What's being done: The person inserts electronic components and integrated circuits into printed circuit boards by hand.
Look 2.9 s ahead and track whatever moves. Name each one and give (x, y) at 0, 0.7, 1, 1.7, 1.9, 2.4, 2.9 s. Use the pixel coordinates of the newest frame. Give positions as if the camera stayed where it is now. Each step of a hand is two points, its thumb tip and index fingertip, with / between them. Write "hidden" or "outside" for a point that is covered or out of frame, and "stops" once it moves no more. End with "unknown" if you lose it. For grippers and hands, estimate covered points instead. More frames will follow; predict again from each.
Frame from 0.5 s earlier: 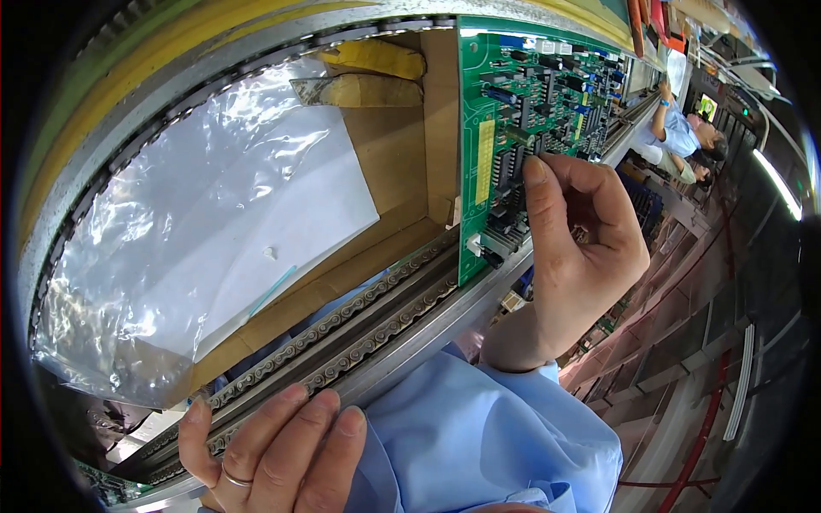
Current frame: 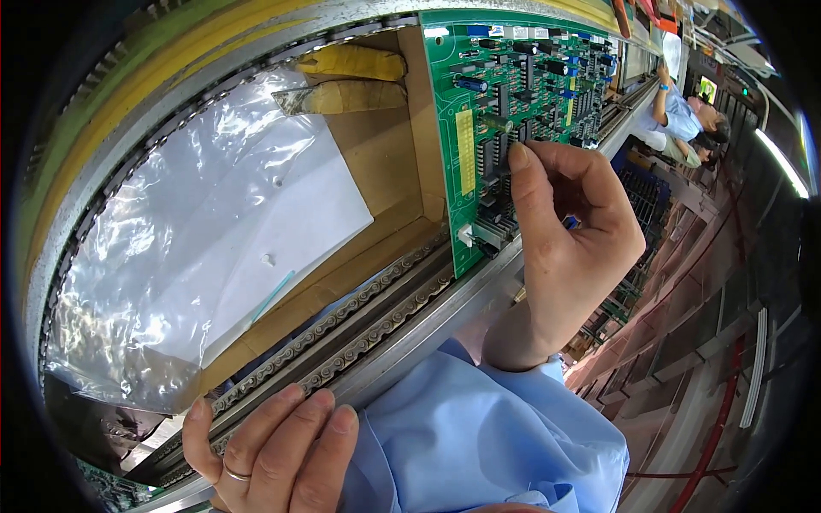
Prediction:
left hand: (348, 423)/(342, 414) (338, 416)/(338, 404) (341, 416)/(334, 400) (342, 418)/(329, 399) (341, 414)/(336, 403) (339, 412)/(336, 405) (333, 411)/(334, 402)

